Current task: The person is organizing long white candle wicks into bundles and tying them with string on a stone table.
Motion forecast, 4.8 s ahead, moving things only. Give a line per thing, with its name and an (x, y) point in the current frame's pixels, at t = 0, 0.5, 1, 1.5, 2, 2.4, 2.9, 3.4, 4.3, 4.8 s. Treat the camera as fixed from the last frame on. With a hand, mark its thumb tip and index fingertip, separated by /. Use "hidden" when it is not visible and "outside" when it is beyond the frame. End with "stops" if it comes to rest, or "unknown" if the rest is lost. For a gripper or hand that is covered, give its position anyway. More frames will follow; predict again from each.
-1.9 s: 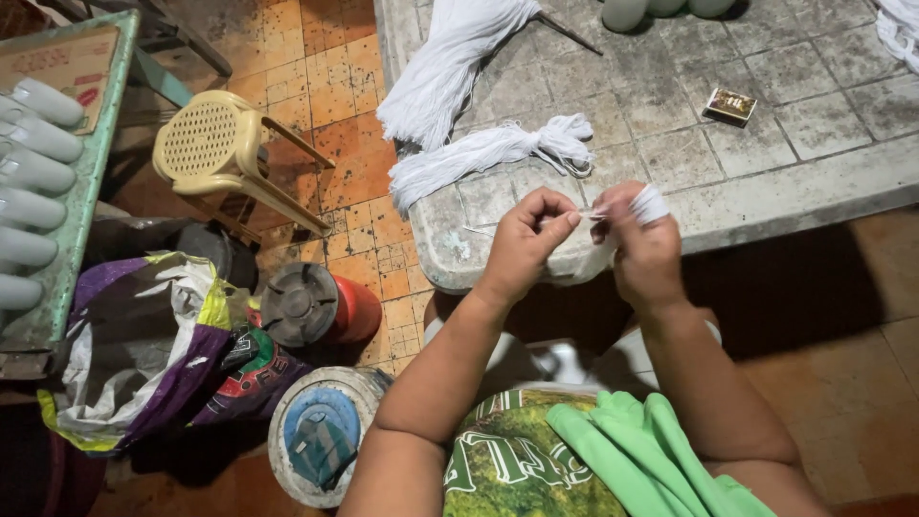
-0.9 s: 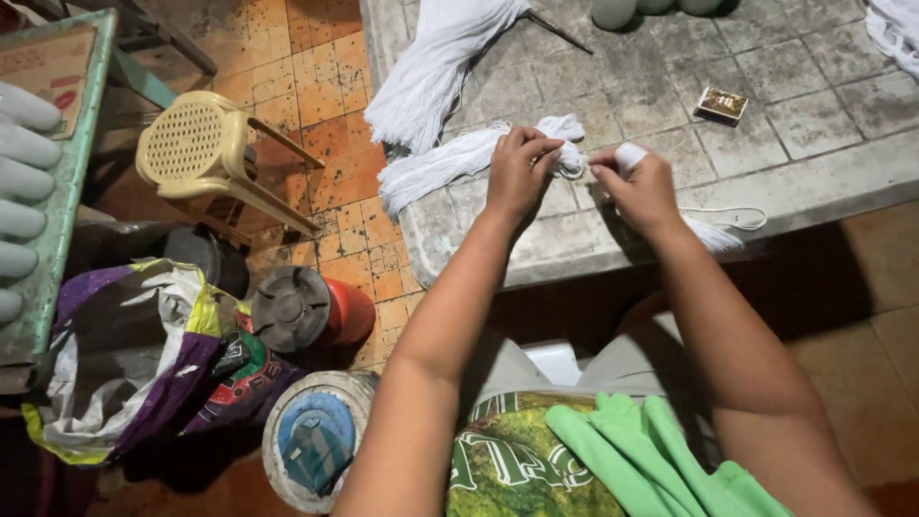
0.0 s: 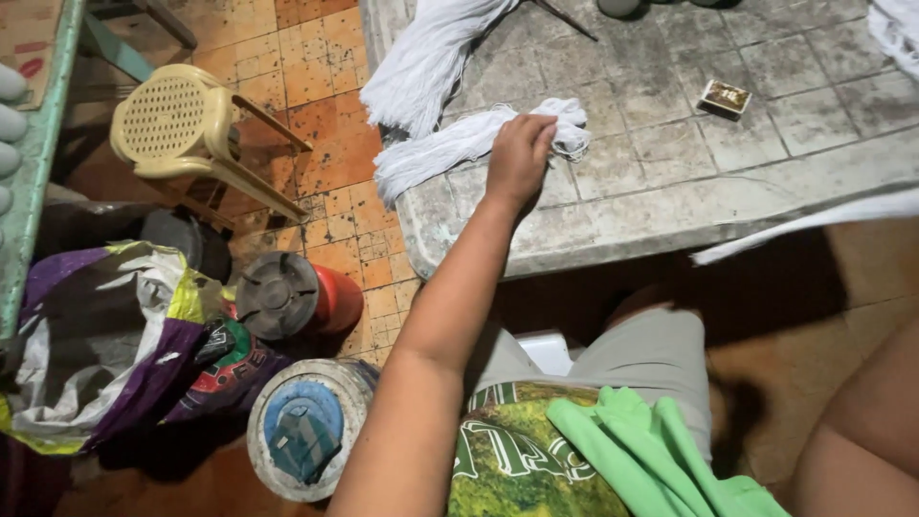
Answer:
loose bunch of long white wicks: (854, 211) (661, 224) (710, 214) (705, 224) (713, 225) (767, 201) (636, 216) (580, 258) (641, 217) (608, 239)
left hand: (552, 126)/(555, 121) (575, 173)/(581, 179) (423, 197)/(425, 202) (453, 205)/(446, 210) (458, 218)/(447, 215) (460, 213)/(447, 193) (581, 221)/(581, 208) (590, 243)/(590, 231) (578, 216)/(575, 207) (591, 210)/(589, 199)
right hand: (778, 156)/(774, 152) (651, 157)/(662, 160) (701, 160)/(712, 167) (700, 161)/(712, 165) (743, 149)/(740, 153) (766, 139)/(785, 138) (584, 215)/(592, 208) (576, 227)/(557, 225) (594, 217)/(594, 212) (679, 194)/(656, 195)

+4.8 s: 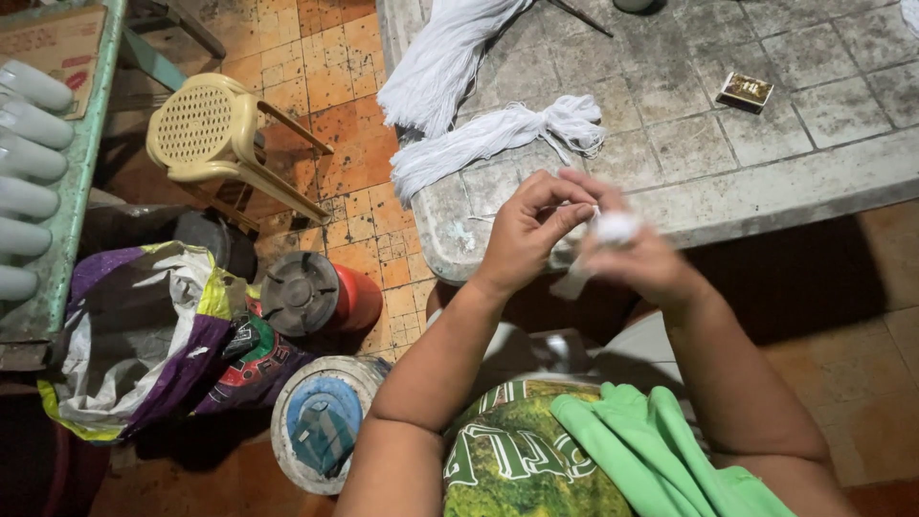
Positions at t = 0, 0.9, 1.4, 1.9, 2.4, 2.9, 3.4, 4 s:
loose bunch of long white wicks: (610, 233) (707, 193) (687, 193) (884, 181) (685, 226) (706, 223) (705, 231) (708, 231)
left hand: (592, 204)/(591, 192) (579, 131)/(572, 132) (571, 123)/(571, 126) (565, 117)/(572, 108) (546, 178)/(552, 193) (433, 201)/(432, 202) (450, 204)/(447, 211) (462, 181)/(456, 184)
right hand: (681, 186)/(658, 187) (607, 142)/(606, 136) (568, 158)/(576, 151) (914, 154)/(901, 160) (675, 154)/(681, 159) (692, 159)/(707, 162) (714, 150)/(725, 158) (709, 157)/(725, 156)

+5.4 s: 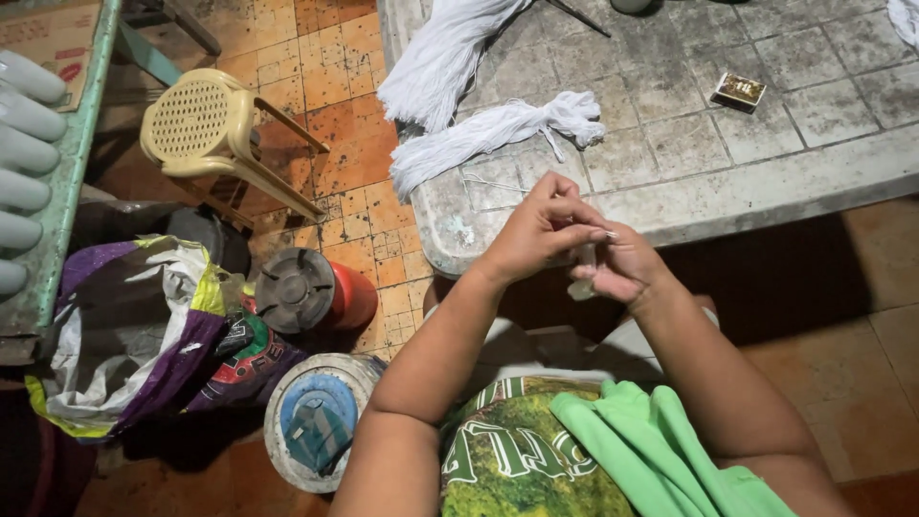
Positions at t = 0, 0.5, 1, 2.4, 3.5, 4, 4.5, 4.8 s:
loose bunch of long white wicks: (586, 258) (644, 202) (650, 206) (705, 181) (693, 167) (687, 166) (691, 171) (694, 169)
left hand: (599, 230)/(602, 216) (589, 198)/(588, 192) (592, 200)/(588, 193) (638, 233)/(651, 230) (570, 143)/(573, 145) (573, 146)/(578, 147) (596, 139)/(578, 142) (592, 141)/(580, 140)
right hand: (584, 224)/(575, 216) (601, 197)/(603, 198) (596, 200)/(601, 194) (686, 206)/(740, 89) (605, 149)/(598, 142) (593, 150)/(603, 138) (593, 151)/(601, 142) (593, 145)/(612, 135)

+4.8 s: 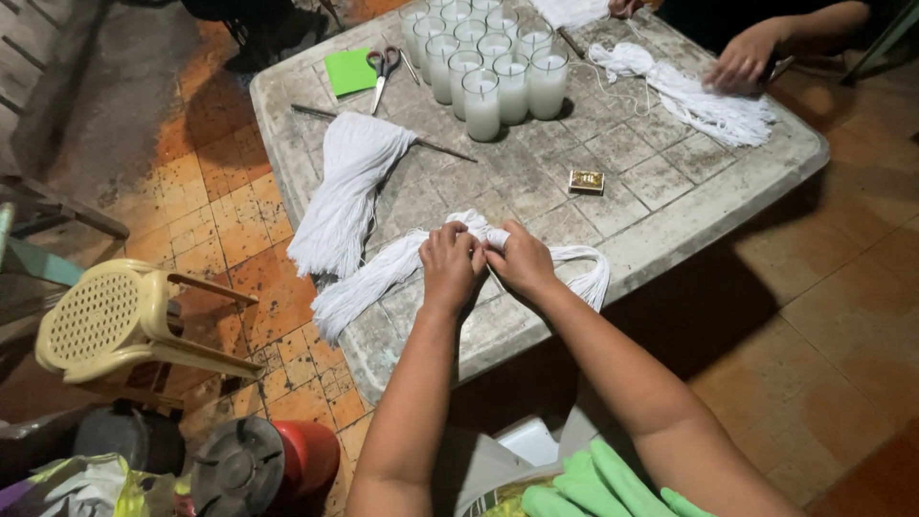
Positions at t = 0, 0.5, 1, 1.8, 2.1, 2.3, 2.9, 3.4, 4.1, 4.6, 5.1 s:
loose bunch of long white wicks: (572, 253) (591, 259) (591, 281) (597, 272) (597, 289) (591, 287) (589, 290) (621, 270) (524, 295) (516, 313) (520, 304)
left hand: (483, 252)/(473, 254) (471, 236)/(472, 231) (503, 248)/(508, 236) (397, 322)/(398, 319) (357, 329)/(354, 320) (366, 332)/(367, 328) (384, 315)/(383, 318) (389, 302)/(379, 298) (502, 299)/(497, 270) (489, 309)/(485, 301) (473, 308)/(469, 302)
right hand: (486, 254)/(499, 242) (598, 218)/(598, 213) (596, 290)/(589, 285) (577, 227)/(576, 232) (577, 225)/(581, 229) (573, 227)/(585, 232) (572, 226)/(579, 235) (619, 213)/(610, 215) (501, 303)/(504, 290) (501, 295)/(504, 306) (489, 308)/(490, 305)

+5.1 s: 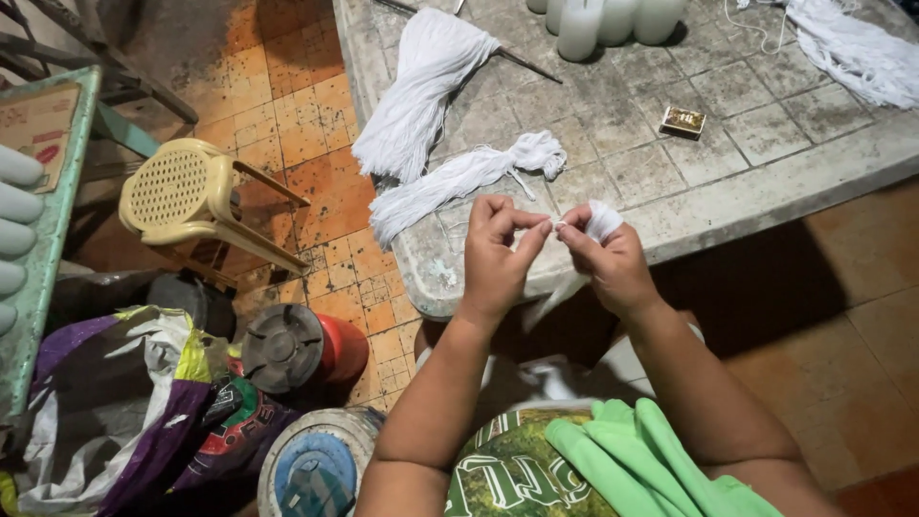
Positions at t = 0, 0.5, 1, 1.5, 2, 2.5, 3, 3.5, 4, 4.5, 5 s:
loose bunch of long white wicks: (597, 230) (615, 225) (616, 231) (663, 208) (677, 161) (652, 187) (650, 184) (652, 187) (654, 188) (663, 188) (813, 180)
left hand: (547, 224)/(543, 217) (562, 221)/(556, 216) (579, 223)/(576, 213) (600, 245)/(618, 238) (549, 152)/(554, 144) (552, 156)/(545, 152) (548, 149)/(546, 148) (549, 149)/(547, 150) (546, 142)/(545, 144) (543, 140)/(543, 144) (530, 140)/(538, 138)
right hand: (561, 229)/(561, 227) (570, 222)/(579, 209) (631, 203)/(623, 229) (644, 201)/(703, 107) (618, 119)/(619, 113) (564, 148)/(567, 140) (559, 152)/(560, 146) (559, 158)/(559, 151) (561, 162)/(560, 158) (577, 147)/(572, 148) (881, 96)/(902, 101)

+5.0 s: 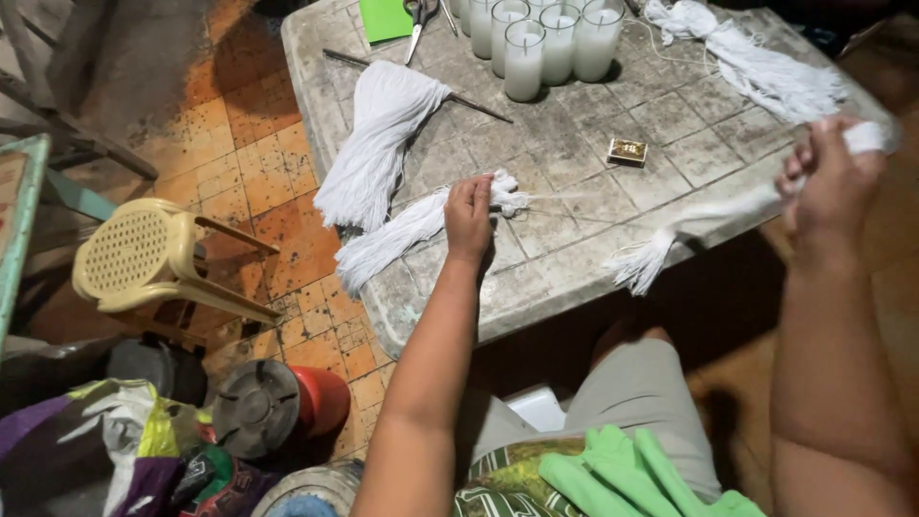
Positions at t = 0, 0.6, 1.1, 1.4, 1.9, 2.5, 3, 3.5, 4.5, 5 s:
loose bunch of long white wicks: (747, 201) (621, 269) (586, 252) (595, 273) (640, 256) (639, 260) (639, 265) (677, 249) (561, 282) (572, 275)
left hand: (485, 182)/(493, 179) (478, 271)/(476, 272) (511, 279)/(502, 253) (521, 263)/(523, 265) (375, 284)/(373, 273) (400, 277)/(395, 276) (416, 279)/(408, 279) (415, 280)/(403, 269) (540, 278)/(535, 267) (528, 266)/(523, 257)
right hand: (792, 125)/(810, 128) (614, 206)/(611, 209) (554, 274)/(551, 264) (582, 222)/(582, 223) (625, 204)/(630, 204) (621, 204)/(626, 207) (622, 207)/(627, 209) (662, 201)/(683, 182) (551, 261)/(543, 259) (539, 270)/(539, 268)

